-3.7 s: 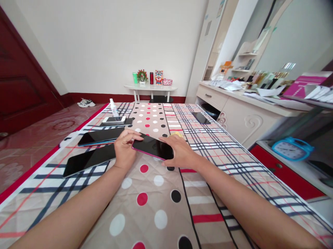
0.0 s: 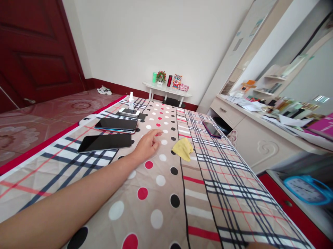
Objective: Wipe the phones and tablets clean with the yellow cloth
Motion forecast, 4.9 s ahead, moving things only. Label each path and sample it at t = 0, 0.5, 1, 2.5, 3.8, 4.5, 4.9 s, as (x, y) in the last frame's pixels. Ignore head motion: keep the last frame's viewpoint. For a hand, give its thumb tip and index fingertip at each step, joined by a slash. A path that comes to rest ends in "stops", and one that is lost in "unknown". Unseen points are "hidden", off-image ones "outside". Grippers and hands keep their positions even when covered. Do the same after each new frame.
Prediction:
yellow cloth: (183, 149) (183, 149) (182, 146) (181, 144) (181, 142) (178, 147) (170, 149)
silver-backed phone with black screen: (106, 142) (106, 142) (106, 142) (122, 149) (175, 152) (175, 152) (173, 150)
left hand: (158, 143)/(163, 134) (158, 143)/(163, 134) (157, 143)/(163, 135) (115, 158)/(116, 143) (169, 169)/(170, 140) stops

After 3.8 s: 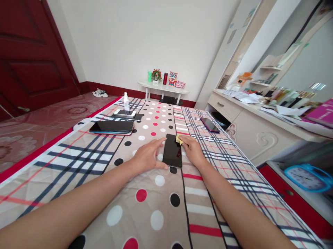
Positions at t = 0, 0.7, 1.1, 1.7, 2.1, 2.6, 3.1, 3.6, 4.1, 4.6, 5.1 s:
yellow cloth: (179, 140) (176, 145) (168, 147) (163, 140) (162, 156) (173, 163) (178, 158) (172, 151) (168, 135) (180, 163) (191, 156)
left hand: (167, 169)/(167, 138) (167, 168)/(167, 138) (167, 168)/(166, 137) (168, 167)/(164, 134) (167, 168)/(164, 134) (160, 156)/(167, 138) (161, 155)/(169, 143) (161, 155)/(168, 144) (160, 154)/(168, 144) (160, 151)/(167, 150) (171, 167)/(170, 148)
right hand: (183, 143)/(177, 138) (179, 147)/(174, 148) (172, 152)/(166, 152) (167, 138)/(163, 141) (166, 161)/(160, 166) (179, 166)/(170, 168) (184, 158)/(179, 157) (175, 153)/(170, 152) (171, 135)/(168, 136) (185, 161)/(180, 163) (187, 148)/(186, 152)

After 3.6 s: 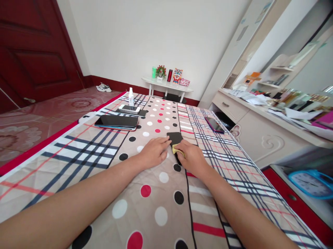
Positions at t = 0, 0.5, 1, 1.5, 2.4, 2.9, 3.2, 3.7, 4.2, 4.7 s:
yellow cloth: (176, 149) (173, 133) (184, 161) (195, 155) (161, 145) (181, 135) (183, 136) (203, 127) (187, 125) (200, 131)
silver-backed phone with black screen: (177, 144) (181, 151) (178, 147) (180, 148) (180, 138) (171, 146) (174, 144) (179, 139) (178, 141) (178, 138)
left hand: (165, 152)/(173, 142) (164, 151)/(173, 142) (165, 148)/(171, 148) (176, 165)/(175, 146) (168, 154)/(168, 152) (171, 152)/(173, 150) (171, 152)/(175, 149) (176, 150)/(176, 148) (174, 146)/(170, 153) (171, 145)/(171, 151)
right hand: (180, 151)/(175, 150) (176, 133)/(172, 133) (189, 159)/(185, 161) (192, 147)/(191, 150) (170, 155)/(160, 153) (188, 139)/(179, 134) (189, 138)/(183, 133) (196, 127)/(193, 121) (194, 128)/(183, 120) (198, 123)/(193, 126)

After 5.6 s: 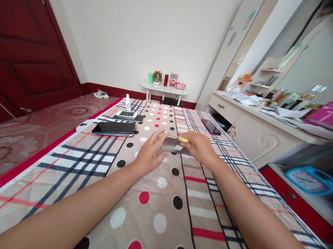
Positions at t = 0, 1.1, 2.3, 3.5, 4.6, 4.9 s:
yellow cloth: (183, 139) (169, 145) (188, 138) (179, 138) (190, 137) (171, 145)
silver-backed phone with black screen: (174, 146) (182, 147) (174, 149) (172, 150) (175, 149) (175, 149)
left hand: (167, 154)/(169, 132) (164, 150)/(168, 139) (167, 157)/(163, 144) (166, 161)/(165, 143) (167, 159)/(166, 142) (165, 160)/(164, 144)
right hand: (183, 143)/(179, 143) (173, 147)/(166, 141) (193, 139)/(189, 137) (181, 145)/(174, 142) (194, 140)/(188, 139) (170, 154)/(166, 155)

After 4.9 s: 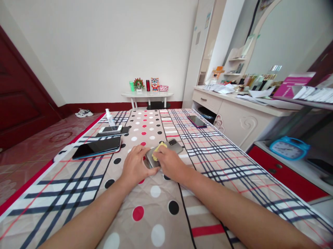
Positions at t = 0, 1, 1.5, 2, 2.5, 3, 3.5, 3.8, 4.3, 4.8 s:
yellow cloth: (159, 150) (161, 152) (177, 142) (152, 155) (173, 142) (153, 150) (168, 139) (157, 147) (172, 138) (180, 144)
silver-backed phone with black screen: (164, 153) (158, 154) (166, 159) (168, 152) (162, 154) (166, 147) (160, 149) (160, 151) (161, 148) (161, 146)
left hand: (156, 167)/(152, 151) (156, 162)/(151, 156) (160, 173)/(155, 155) (155, 168)/(152, 161) (158, 163)/(152, 152) (152, 153)/(148, 163) (149, 151)/(152, 154) (152, 154)/(154, 154) (151, 152)/(154, 152) (148, 151)/(152, 151)
right hand: (160, 159)/(156, 161) (165, 155)/(161, 156) (181, 143)/(174, 143) (152, 167)/(144, 170) (179, 142)/(172, 143) (159, 156)/(147, 154) (174, 141)/(165, 139) (161, 151)/(154, 151) (178, 140)/(168, 138) (176, 138)/(173, 137)

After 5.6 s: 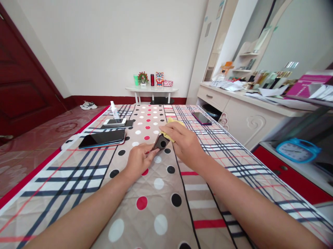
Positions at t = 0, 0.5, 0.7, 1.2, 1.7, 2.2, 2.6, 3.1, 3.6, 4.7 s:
yellow cloth: (171, 129) (172, 139) (167, 147) (176, 136) (169, 142) (180, 144) (181, 136) (186, 130) (173, 139) (167, 142)
silver-backed phone with black screen: (162, 142) (161, 137) (162, 137) (162, 138) (160, 150) (160, 146) (161, 143) (164, 145) stops
left hand: (158, 150)/(158, 153) (157, 149)/(154, 156) (157, 149)/(154, 155) (155, 146)/(150, 132) (155, 146)/(155, 142) (148, 143)/(147, 141) (151, 144)/(148, 140) (160, 158)/(153, 146) (162, 162)/(155, 148) (160, 160)/(154, 139)
right hand: (172, 136)/(157, 131) (171, 130)/(167, 134) (166, 137)/(165, 143) (178, 135)/(172, 138) (174, 141)/(166, 142) (176, 139)/(176, 143) (178, 137)/(177, 137) (184, 130)/(181, 126) (180, 144)/(170, 142) (170, 149)/(159, 147)

